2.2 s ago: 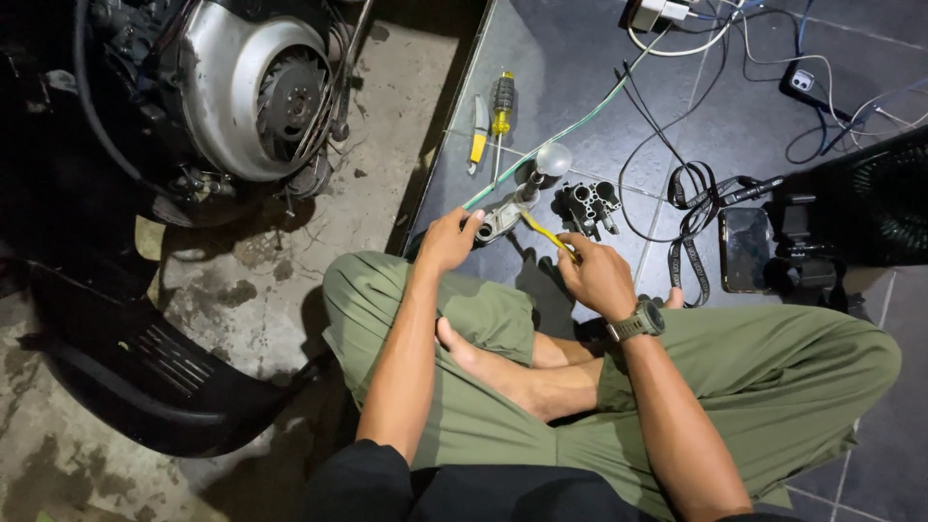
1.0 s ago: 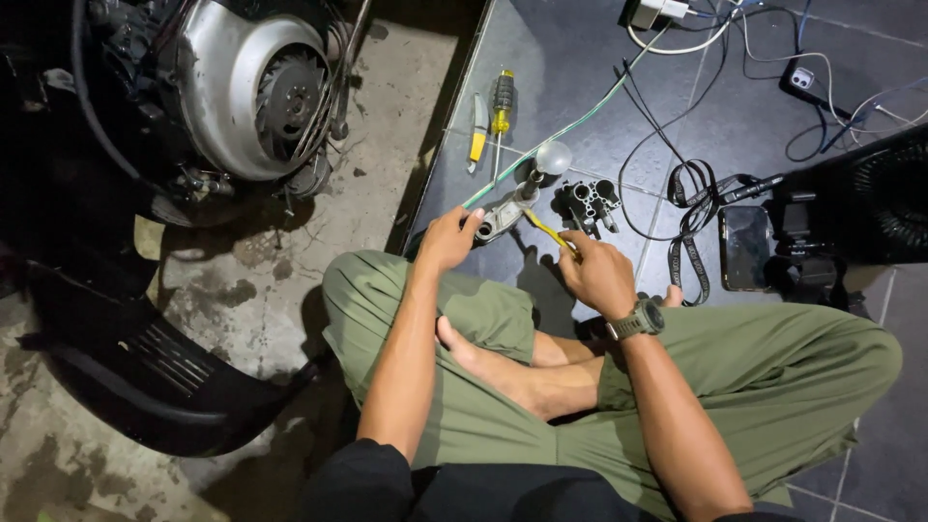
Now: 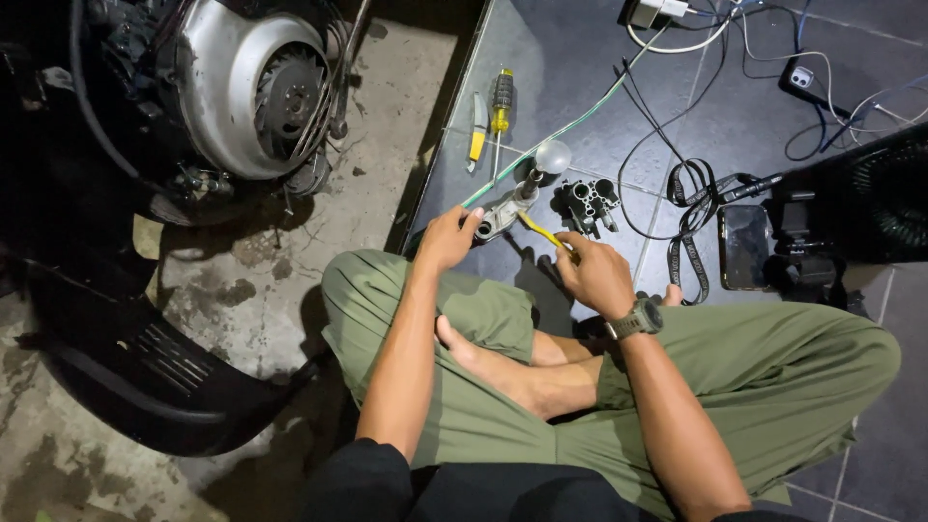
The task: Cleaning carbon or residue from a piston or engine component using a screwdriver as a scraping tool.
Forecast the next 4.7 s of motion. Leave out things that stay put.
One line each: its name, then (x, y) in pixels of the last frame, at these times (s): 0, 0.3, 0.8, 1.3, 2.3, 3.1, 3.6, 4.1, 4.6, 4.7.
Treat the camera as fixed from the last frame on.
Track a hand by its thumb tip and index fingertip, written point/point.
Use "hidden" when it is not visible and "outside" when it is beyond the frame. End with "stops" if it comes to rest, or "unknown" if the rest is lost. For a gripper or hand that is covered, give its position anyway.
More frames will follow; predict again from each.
yellow-handled wire brush: (547, 233) (550, 230) (543, 235) (545, 232) (545, 236) (549, 231) (733, 187) (722, 194) (554, 230) (546, 235)
right hand: (562, 254)/(559, 242) (565, 250)/(563, 238) (560, 256)/(556, 241) (563, 253)/(560, 239) (564, 256)/(558, 243) (567, 253)/(564, 241) (718, 212)/(708, 231) (708, 212)/(707, 213) (555, 254)/(568, 265) (551, 258)/(564, 268)

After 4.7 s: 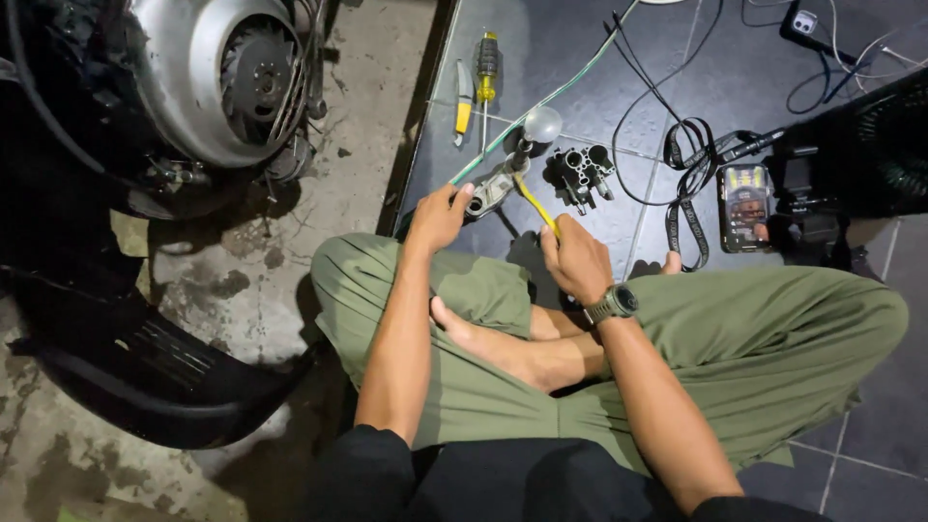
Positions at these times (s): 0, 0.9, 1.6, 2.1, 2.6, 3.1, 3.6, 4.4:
right hand: (544, 229)/(558, 239) (551, 232)/(557, 233) (545, 234)/(546, 230) (546, 231)/(542, 215) stops

